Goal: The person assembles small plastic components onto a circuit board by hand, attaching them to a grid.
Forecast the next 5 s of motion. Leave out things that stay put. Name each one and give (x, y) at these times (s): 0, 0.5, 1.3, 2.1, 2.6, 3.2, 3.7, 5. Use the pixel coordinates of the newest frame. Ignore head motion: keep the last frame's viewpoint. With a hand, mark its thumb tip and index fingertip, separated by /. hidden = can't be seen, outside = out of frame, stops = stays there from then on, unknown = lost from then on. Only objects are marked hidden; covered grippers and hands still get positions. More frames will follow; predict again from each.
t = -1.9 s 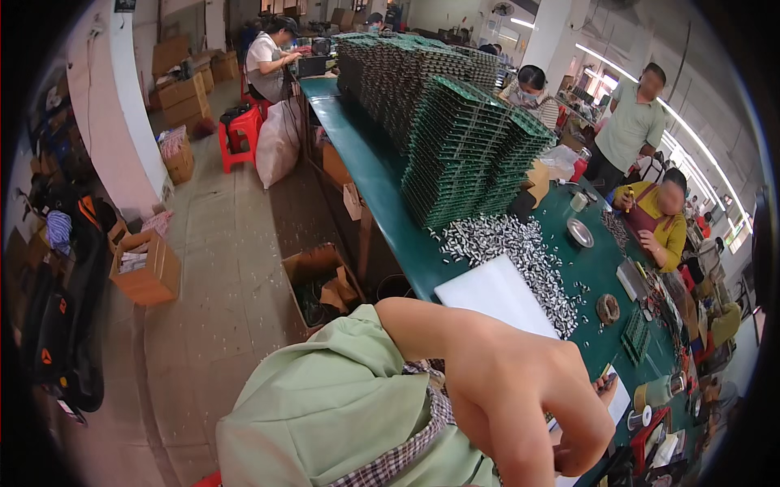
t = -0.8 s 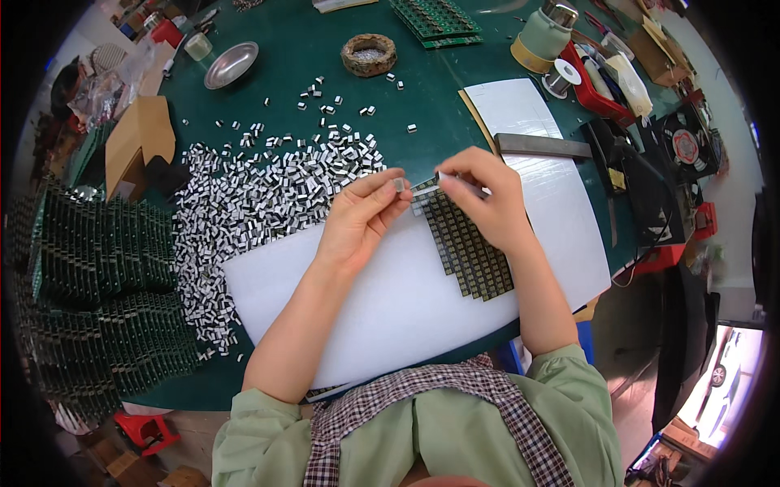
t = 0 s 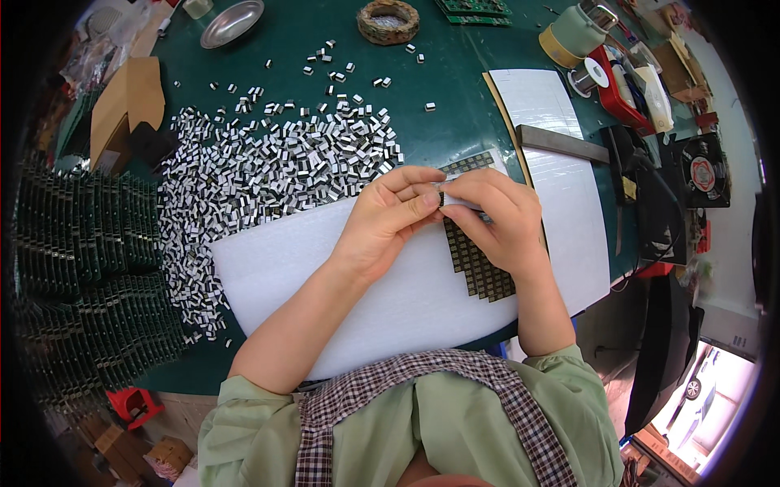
small flat black and silver tool: (464, 203) (465, 216) (455, 216) (478, 164) (523, 155) hidden hidden hidden
left hand: (430, 194)/(438, 176) (430, 207)/(438, 186) (429, 201)/(430, 173) (409, 173)/(408, 167) (456, 239)/(453, 213) (434, 271)/(434, 265) (443, 284)/(455, 266) (440, 264)/(441, 255)
right hand: (445, 210)/(453, 190) (444, 216)/(449, 199) (440, 219)/(441, 202) (469, 170)/(468, 161) (518, 121)/(510, 116) (499, 117)/(490, 124) (516, 120)/(508, 120) (488, 113)/(483, 111)

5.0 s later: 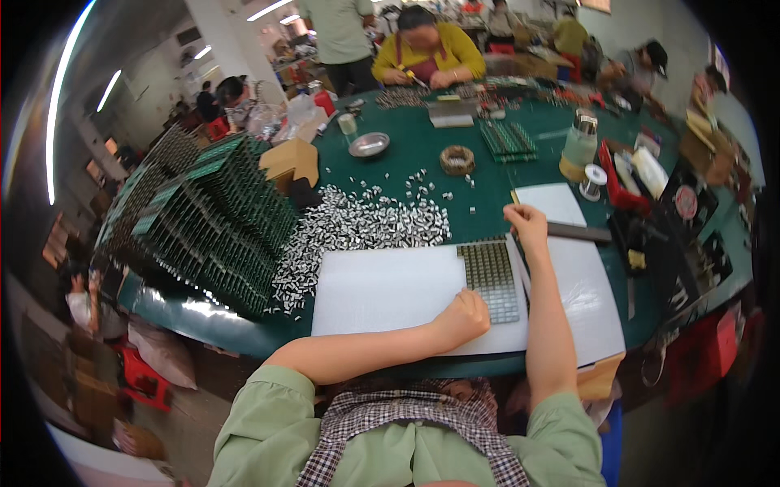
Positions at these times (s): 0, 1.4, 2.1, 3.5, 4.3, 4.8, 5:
small flat black and silver tool: hidden hidden (495, 224) (474, 249) (556, 237) (490, 291) (487, 287)
left hand: (466, 309)/(467, 300) (454, 292)/(463, 282) (459, 235)/(464, 230) (461, 247)/(465, 243) (462, 300)/(471, 289) (466, 284)/(474, 282) (466, 280)/(475, 278)
right hand: (506, 209)/(505, 210) (497, 199)/(495, 203) (485, 222)/(486, 218) (468, 254)/(470, 239) (546, 222)/(548, 213) (483, 297)/(483, 279) (480, 293)/(480, 275)

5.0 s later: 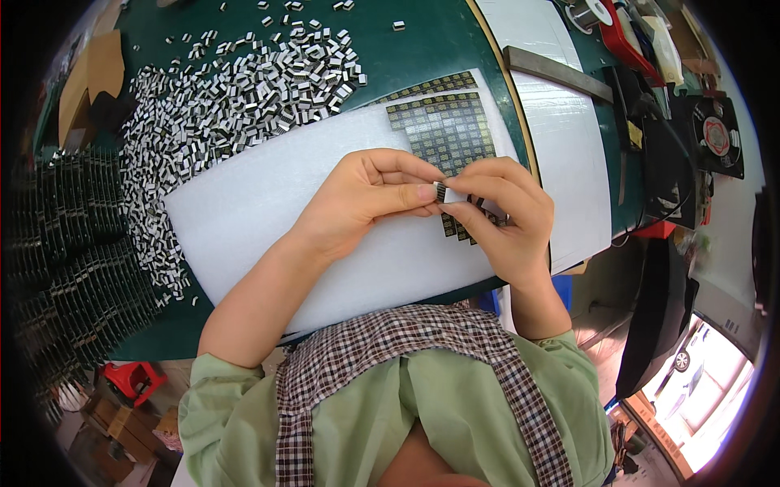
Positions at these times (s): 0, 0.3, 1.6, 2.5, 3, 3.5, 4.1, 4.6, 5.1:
small flat black and silver tool: (469, 200) (471, 195) (501, 170) (463, 196) (483, 206) hidden hidden hidden hidden
left hand: (429, 189)/(439, 175) (427, 190)/(434, 174) (369, 158)/(378, 126) (432, 188)/(439, 185) (408, 193)/(417, 176) (445, 232)/(448, 221) (475, 205)/(468, 194) (493, 165)/(489, 151) (425, 97)/(433, 89)
right hand: (453, 203)/(455, 182) (450, 200)/(453, 177) (489, 184)/(494, 160) (444, 203)/(451, 182) (448, 200)/(454, 182) (524, 185)/(525, 172) unknown

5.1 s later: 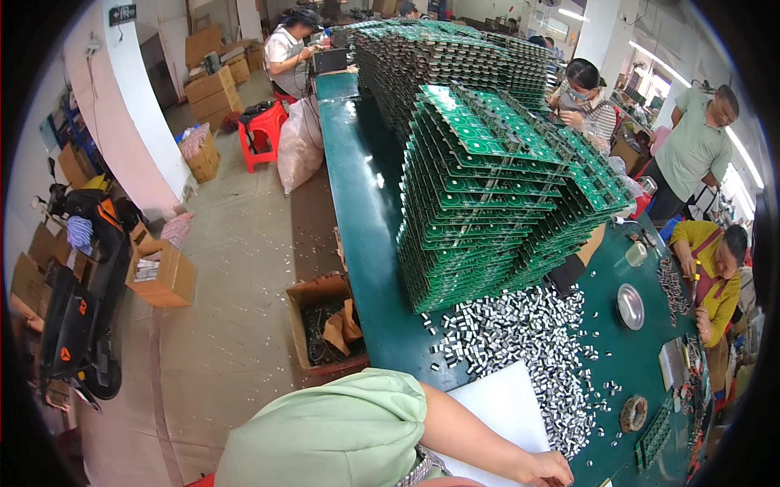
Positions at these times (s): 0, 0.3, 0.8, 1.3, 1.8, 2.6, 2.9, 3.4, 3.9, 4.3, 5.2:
small black and white pinned component: hidden hidden hidden (558, 481) (556, 483) outside outside outside outside outside hidden
left hand: outside (560, 480)/(559, 483) (560, 476)/(561, 480) (560, 474)/(561, 474) (555, 475)/(557, 476) (551, 485)/(553, 484) (551, 485)/(554, 485) (545, 486)/outside outside outside outside
right hand: outside outside outside/(569, 486) outside/(561, 486) outside outside outside outside outside outside outside

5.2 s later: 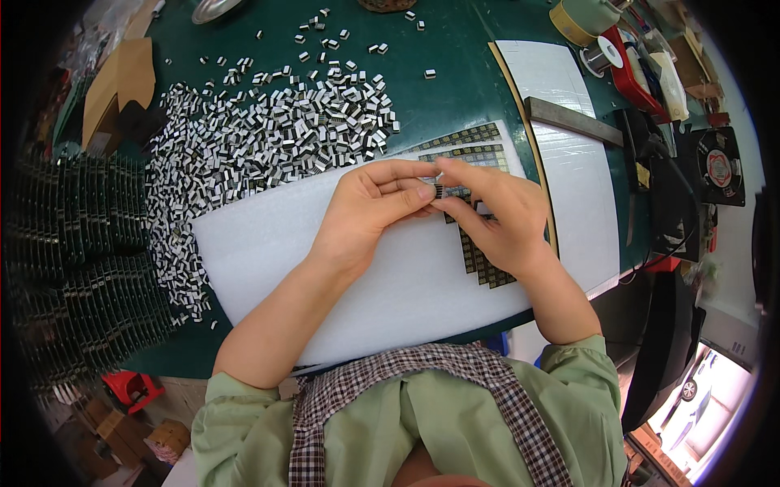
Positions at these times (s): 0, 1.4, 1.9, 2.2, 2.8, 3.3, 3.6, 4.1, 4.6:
small flat black and silver tool: (463, 194) (450, 202) (461, 193) (468, 188) (481, 179) (477, 193) (479, 203) (465, 185) (530, 160)
small black and white pinned component: (438, 190) (410, 185) hidden hidden hidden hidden hidden hidden hidden
left hand: (427, 188)/(434, 170) (399, 182)/(407, 154) (368, 125)/(356, 78) (488, 231)/(516, 158) (476, 210)/(480, 159) (470, 217)/(478, 166) (471, 218)/(482, 170) (463, 208)/(467, 157) (418, 253)/(418, 172)
right hand: (444, 202)/(441, 162) (429, 201)/(431, 163) (573, 122)/(528, 80) (567, 150)/(517, 103) (518, 122)/(470, 96) (504, 139)/(460, 120) (495, 155)/(458, 122) (469, 176)/(449, 149) (522, 165)/(519, 142)

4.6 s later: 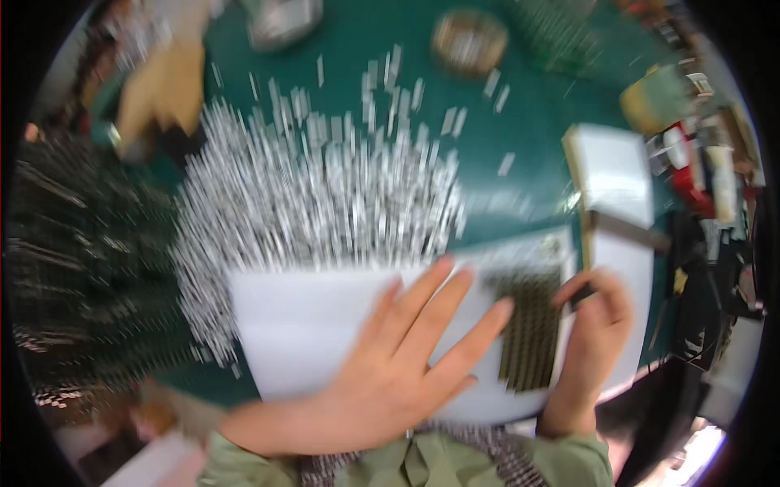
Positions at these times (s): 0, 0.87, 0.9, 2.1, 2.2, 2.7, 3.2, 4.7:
small flat black and silver tool: (580, 295) (625, 208) (626, 248) (590, 280) (578, 300) (578, 319) (569, 320) (525, 350)
left hand: (459, 368)/(479, 304) (400, 238)/(429, 198) (415, 266)/(445, 225) outside outside outside (480, 360)/(490, 347) (498, 348)/(507, 331)
right hand: (571, 299)/(575, 274) (605, 201)/(594, 198) (611, 226)/(600, 220) (600, 270)/(591, 253) (591, 295)/(585, 279) (591, 319)/(583, 302) (564, 331)/(567, 310) (509, 354)/(522, 339)

